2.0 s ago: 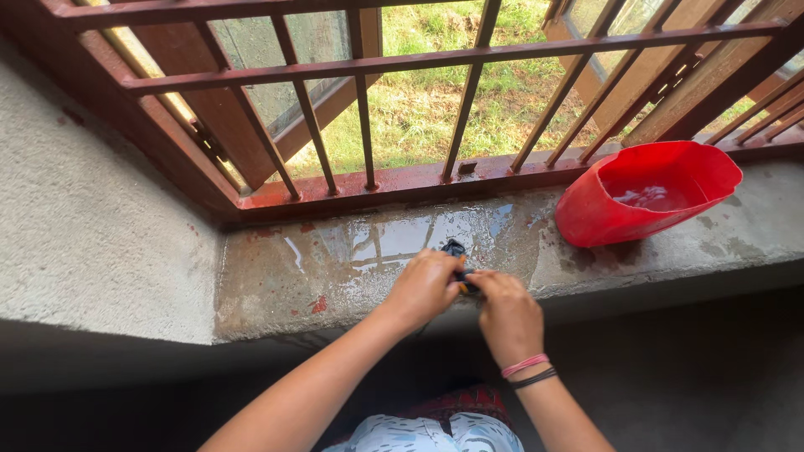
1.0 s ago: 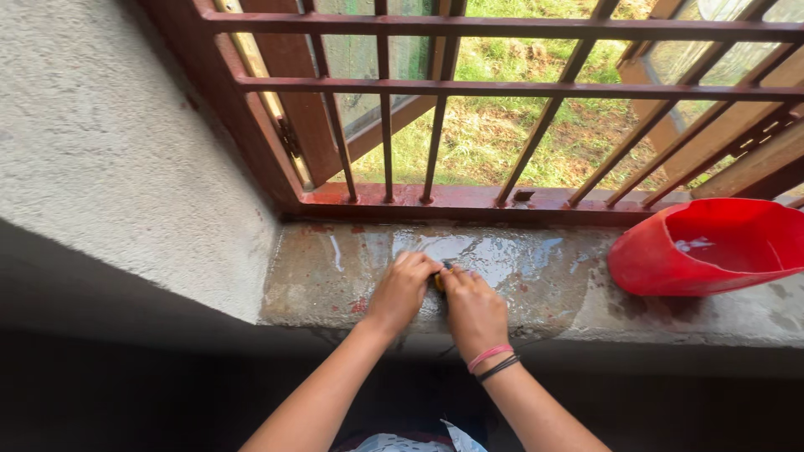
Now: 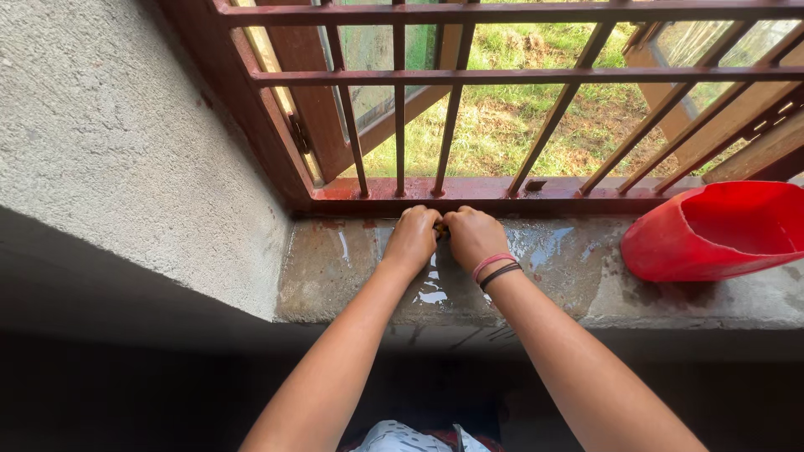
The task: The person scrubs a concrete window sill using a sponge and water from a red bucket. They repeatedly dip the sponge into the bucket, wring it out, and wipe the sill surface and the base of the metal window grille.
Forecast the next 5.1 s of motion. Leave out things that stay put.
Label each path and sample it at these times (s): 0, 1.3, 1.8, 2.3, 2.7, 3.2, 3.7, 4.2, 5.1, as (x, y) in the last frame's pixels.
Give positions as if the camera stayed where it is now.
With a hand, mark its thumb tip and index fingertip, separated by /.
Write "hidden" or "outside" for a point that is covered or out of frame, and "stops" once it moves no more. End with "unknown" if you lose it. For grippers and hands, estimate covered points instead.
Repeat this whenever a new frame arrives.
black and yellow scrubbing cloth: (441, 229) (385, 231) (371, 245) (358, 222) (362, 258) (344, 205) (333, 254) (401, 308) (438, 253)
left hand: (433, 229)/(438, 220) (376, 231)/(381, 225) (360, 252)/(370, 242) (348, 226)/(355, 223) (352, 262)/(359, 255) (330, 212)/(334, 208) (319, 257)/(322, 254) (379, 315)/(384, 309) (425, 243)/(426, 244)
right hand: (455, 229)/(448, 226) (401, 231)/(391, 227) (394, 253)/(380, 246) (377, 228)/(360, 221) (382, 263)/(364, 254) (360, 215)/(346, 210) (346, 256)/(342, 258) (420, 309)/(395, 310) (455, 258)/(434, 248)

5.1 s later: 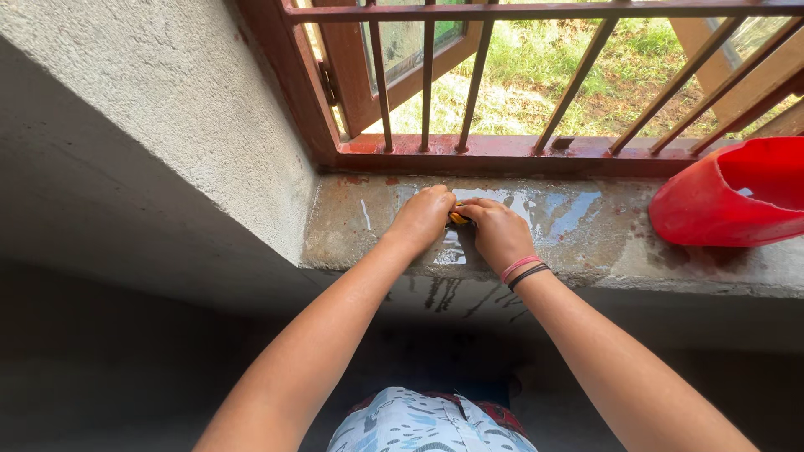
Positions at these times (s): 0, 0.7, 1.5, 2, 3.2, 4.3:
black and yellow scrubbing cloth: (459, 217) (460, 239) (460, 233) (459, 236) (442, 257) (487, 229)
left hand: (446, 207)/(447, 209) (448, 236)/(452, 233) (444, 231)/(449, 230) (439, 234)/(452, 231) (428, 263)/(435, 250) (480, 224)/(480, 215)
right hand: (476, 221)/(456, 211) (482, 246)/(462, 235) (492, 255)/(464, 221) (492, 247)/(463, 225) (461, 267)/(448, 248) (484, 238)/(479, 199)

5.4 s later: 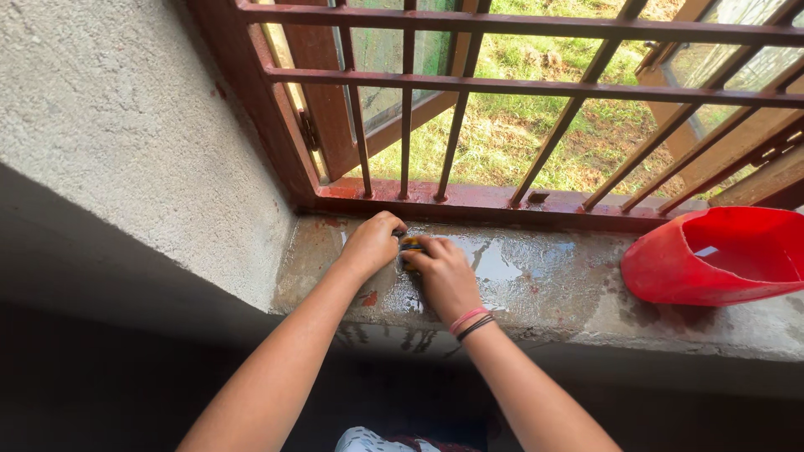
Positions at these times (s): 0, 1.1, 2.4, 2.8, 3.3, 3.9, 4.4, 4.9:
black and yellow scrubbing cloth: (412, 254) (550, 243) (715, 251) (679, 265) (710, 247) (665, 261) outside (706, 253)
left hand: (391, 239)/(401, 228) (395, 247)/(401, 234) (687, 265)/(691, 262) (666, 258)/(666, 253) (683, 259)/(677, 263) (683, 228)/(707, 225) (772, 246)/(753, 228) (667, 259)/(664, 246)
right hand: (419, 270)/(407, 254) (560, 258)/(543, 240) (697, 265)/(688, 258) (681, 266)/(668, 267) (704, 256)/(682, 244) (681, 260)/(663, 261) outside (722, 254)/(705, 235)

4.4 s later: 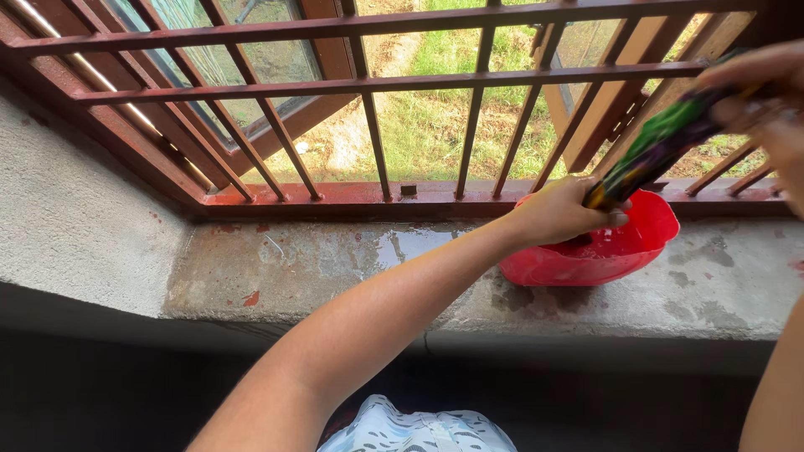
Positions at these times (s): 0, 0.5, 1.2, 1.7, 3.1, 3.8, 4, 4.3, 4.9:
black and yellow scrubbing cloth: (660, 141) (593, 234) (589, 237) (592, 215) (577, 240) (609, 219) (577, 243) (572, 236) (611, 219)
left hand: (628, 224)/(624, 206) (564, 241)/(564, 229) (586, 223)/(584, 211) (572, 207)/(573, 198) (556, 242)/(559, 239) (577, 234)/(573, 202) (555, 242)/(557, 237) (548, 237)/(554, 235) (565, 238)/(575, 226)
right hand: (704, 130)/(682, 110) (596, 234)/(585, 216) (590, 239)/(584, 207) (597, 224)/(582, 204) (587, 243)/(575, 239) (619, 209)/(614, 194) (590, 246)/(575, 242) (571, 230)/(569, 232) (626, 209)/(616, 188)

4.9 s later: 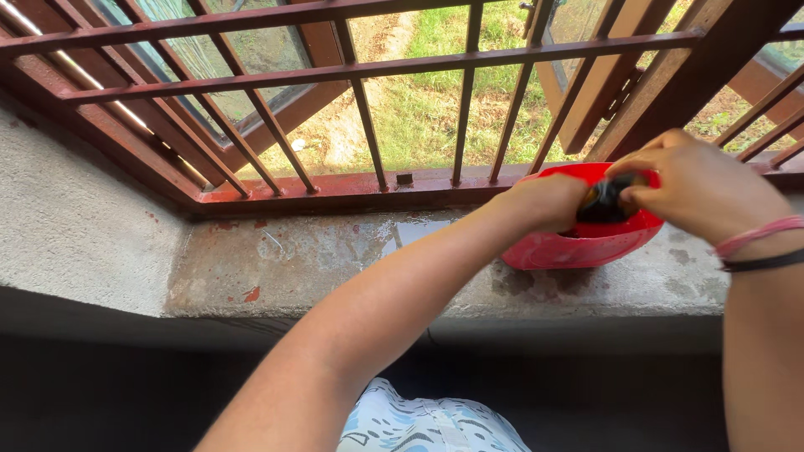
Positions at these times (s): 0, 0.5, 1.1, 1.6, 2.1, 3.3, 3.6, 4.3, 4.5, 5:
red plastic bucket: (580, 218) (580, 218) (580, 218) (580, 218) (571, 223) (370, 216) (333, 211) (317, 215) stops
black and yellow scrubbing cloth: (609, 200) (579, 215) (628, 157) (607, 179) (600, 192) (512, 222) (499, 228) (476, 221) (499, 226) (497, 231)
left hand: (564, 222)/(574, 209) (546, 217)/(555, 216) (599, 172)/(591, 141) (587, 181)/(591, 179) (533, 176)/(535, 166) (312, 187)/(325, 188) (287, 182)/(298, 176) (396, 207)/(407, 195) (490, 232)/(500, 210) (484, 229)/(493, 221)
right hand: (623, 188)/(613, 168) (583, 222)/(573, 186) (640, 150)/(638, 111) (601, 194)/(595, 145) (590, 202)/(590, 163) (523, 221)/(523, 185) (503, 243)/(502, 213) (480, 231)/(471, 214) (514, 225)/(499, 209) (511, 240)/(492, 223)

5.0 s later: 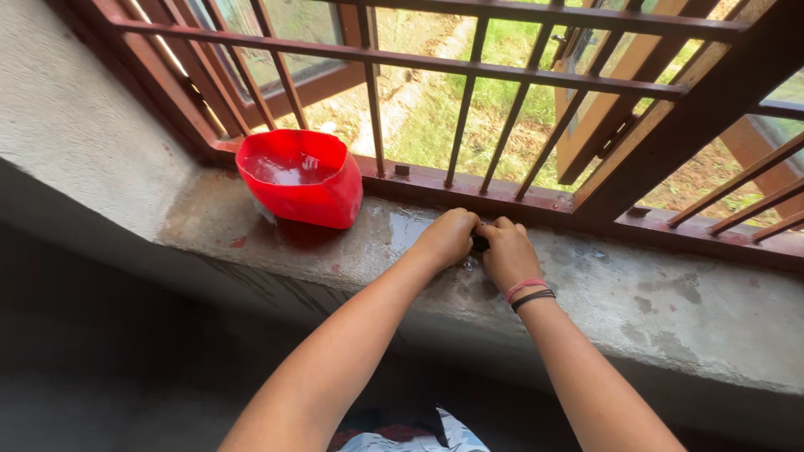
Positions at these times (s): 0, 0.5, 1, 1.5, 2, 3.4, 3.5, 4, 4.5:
black and yellow scrubbing cloth: (479, 240) (474, 240) (433, 291) (506, 306) (536, 236) (480, 252) (471, 271) (366, 148) hidden
left hand: (467, 236)/(477, 230) (467, 242)/(478, 217) (426, 299)/(433, 278) (497, 311)/(500, 291) (524, 226)/(531, 221) (468, 242)/(475, 240) (460, 261)/(470, 258) (337, 143)/(353, 130) (357, 187)/(364, 186)
right hand: (490, 251)/(476, 231) (480, 253)/(473, 226) (446, 304)/(433, 283) (509, 314)/(502, 294) (546, 248)/(535, 225) (497, 260)/(479, 245) (488, 271)/(471, 254) (370, 159)/(365, 135) (360, 176)/(369, 178)

